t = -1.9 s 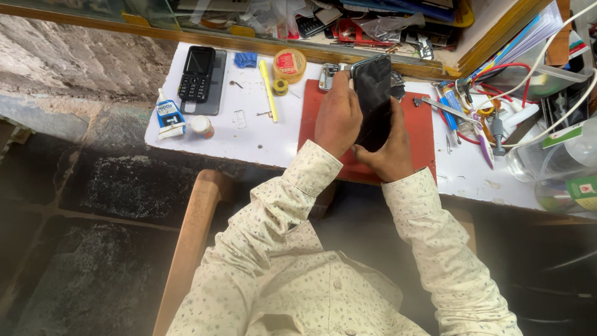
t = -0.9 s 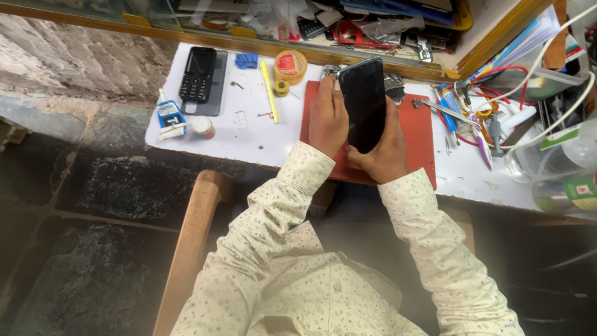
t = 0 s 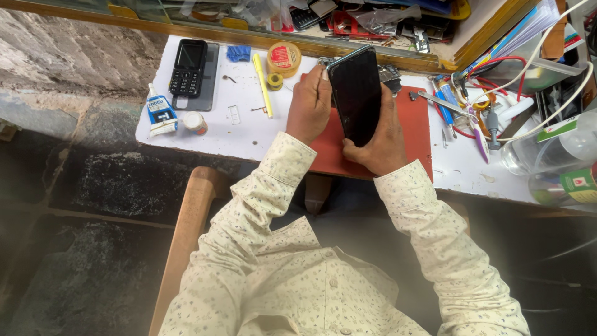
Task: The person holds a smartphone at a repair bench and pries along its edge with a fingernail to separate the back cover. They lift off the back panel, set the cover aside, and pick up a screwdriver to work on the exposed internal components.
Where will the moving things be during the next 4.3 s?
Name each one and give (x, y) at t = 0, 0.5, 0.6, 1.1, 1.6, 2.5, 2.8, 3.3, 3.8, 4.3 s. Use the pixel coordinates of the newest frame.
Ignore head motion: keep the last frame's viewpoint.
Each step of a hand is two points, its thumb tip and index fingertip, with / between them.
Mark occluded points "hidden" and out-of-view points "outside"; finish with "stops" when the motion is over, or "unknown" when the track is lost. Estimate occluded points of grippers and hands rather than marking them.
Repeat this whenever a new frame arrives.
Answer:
smartphone: (356, 95) (354, 96) (353, 96) (352, 97) (361, 88) (357, 97) (357, 94) (354, 97) (354, 107) (351, 106)
left hand: (328, 70)/(333, 69) (329, 65)/(336, 78) (330, 62)/(335, 80) (323, 73)/(335, 85) (325, 48)/(340, 71) (365, 119)/(364, 39) (368, 119)/(365, 37) (355, 91)/(323, 66) (347, 101)/(330, 54) (366, 115)/(322, 46)
right hand: (346, 142)/(382, 83) (346, 141)/(381, 81) (346, 141)/(378, 81) (353, 143)/(375, 79) (352, 137)/(374, 71) (351, 147)/(364, 85) (350, 146)/(367, 83) (379, 120)/(383, 83) (371, 137)/(375, 105) (375, 138)/(365, 107)

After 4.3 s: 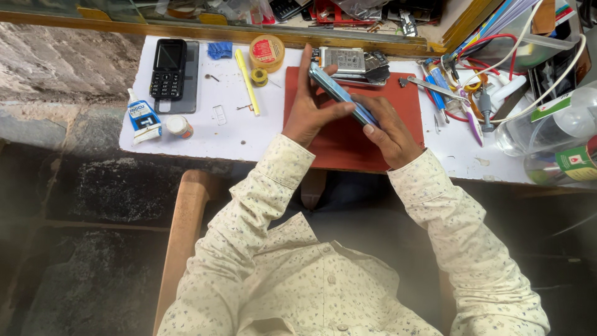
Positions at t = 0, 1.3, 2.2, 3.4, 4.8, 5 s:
smartphone: (341, 97) (345, 101) (344, 99) (341, 106) (340, 109) (329, 118)
phone back cover: (345, 95) (357, 80) (398, 77) (388, 102) (375, 104) (377, 110)
left hand: (357, 106)/(307, 37) (361, 116)/(310, 41) (359, 122)/(312, 40) (341, 112)/(337, 89) (339, 112)/(333, 84) (324, 122)/(316, 99)
right hand: (367, 129)/(356, 97) (396, 98)/(375, 86) (443, 89)/(407, 81) (420, 86)/(419, 92) (364, 87)/(366, 65) (385, 118)/(399, 83)

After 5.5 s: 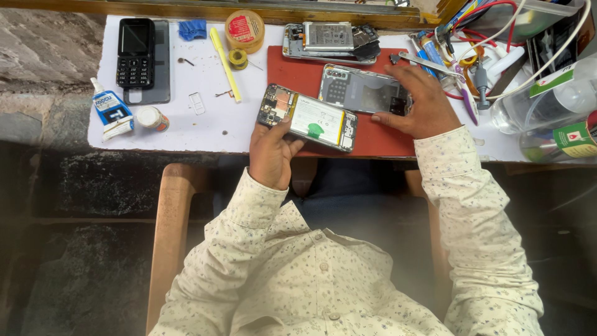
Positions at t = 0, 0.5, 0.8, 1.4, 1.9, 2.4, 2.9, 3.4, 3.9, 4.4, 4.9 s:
smartphone: (308, 119) (322, 108) (315, 107) (316, 102) stops
phone back cover: (366, 91) (409, 93) (406, 96) (369, 122) (369, 136) (374, 138) (373, 144) (373, 147) stops
left hand: (285, 119)/(285, 105) (302, 113)/(297, 101) (296, 118)/(310, 120) (332, 113)/(313, 71) (345, 119)/(348, 105) (346, 117)/(347, 110) (342, 123)/(345, 115) (339, 129)/(341, 121) (341, 125)/(339, 118) (345, 127)/(345, 120) (351, 128)/(351, 121)
right hand: (375, 121)/(388, 68) (415, 117)/(446, 56) (414, 123)/(447, 58) (385, 156)/(418, 72) (386, 169)/(412, 74) (391, 172)/(417, 73) (392, 175)/(417, 74) (393, 179)/(418, 76) (390, 178)/(416, 77) (388, 178)/(415, 77) (389, 183)/(415, 80)

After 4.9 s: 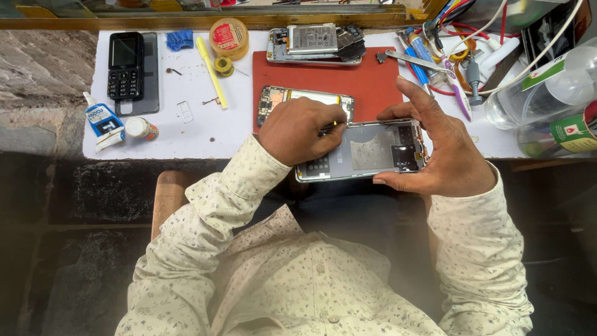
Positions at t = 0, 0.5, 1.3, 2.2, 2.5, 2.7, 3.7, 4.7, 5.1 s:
left hand: (341, 129)/(341, 122) (343, 129)/(342, 122) (341, 121)/(340, 116) (344, 115)/(339, 109) (349, 115)/(344, 109) (350, 117)/(346, 108) (357, 115)/(346, 114) (352, 122)/(352, 113) (350, 120)/(353, 108)
right hand: (380, 184)/(399, 79) (382, 181)/(402, 75) (379, 174)/(398, 73) (361, 113)/(366, 109) (365, 116)/(371, 112) (367, 119)/(373, 113) (365, 117)/(375, 108) (368, 124)/(371, 117) (370, 122)/(368, 118)

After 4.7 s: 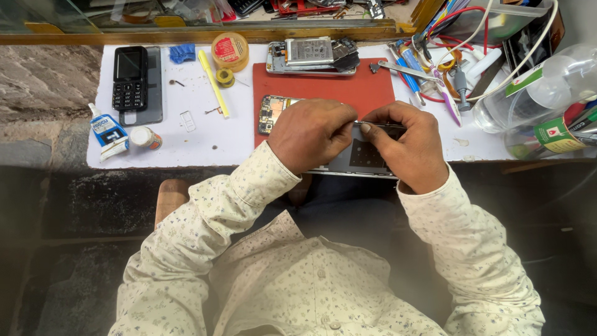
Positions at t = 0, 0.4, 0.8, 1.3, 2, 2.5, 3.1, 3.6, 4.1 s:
left hand: (349, 128)/(349, 120) (347, 127)/(350, 115) (347, 126)/(346, 120) (349, 128)/(346, 125) (356, 129)/(347, 129) (357, 127)/(350, 130) (354, 129)/(351, 128) (364, 124)/(358, 120) (362, 122)/(359, 117)

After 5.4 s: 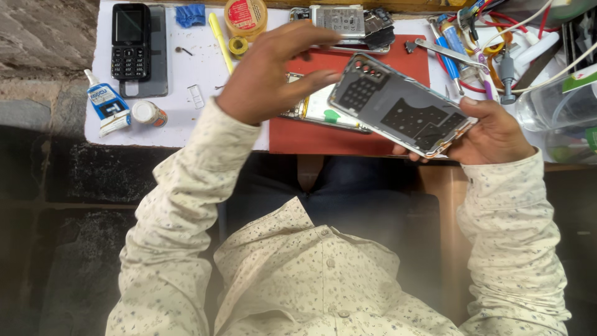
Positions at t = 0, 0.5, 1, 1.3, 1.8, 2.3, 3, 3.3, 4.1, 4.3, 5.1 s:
smartphone: (325, 105) (328, 103) (342, 112) (344, 113) (343, 112) stops
phone back cover: (401, 105) (428, 83) (463, 66) (464, 70) (465, 70) (481, 66) (475, 76) (472, 78) (464, 79) (462, 81) (454, 84)
left hand: (335, 82)/(335, 41) (298, 132)/(299, 59) (314, 142)/(304, 76) (318, 138)/(305, 82) (318, 138)/(305, 83) (313, 140)/(302, 86) (311, 141)/(297, 86) (309, 141)/(297, 87) stops
right hand: (467, 101)/(410, 111) (491, 85)/(433, 76) (525, 87)/(467, 77) (531, 87)/(473, 75) (533, 92)/(474, 79) (556, 85)/(485, 63) (544, 80)/(485, 75) (538, 80)/(480, 71) (495, 102)/(490, 87) (492, 109)/(500, 86) (472, 127)/(515, 97)

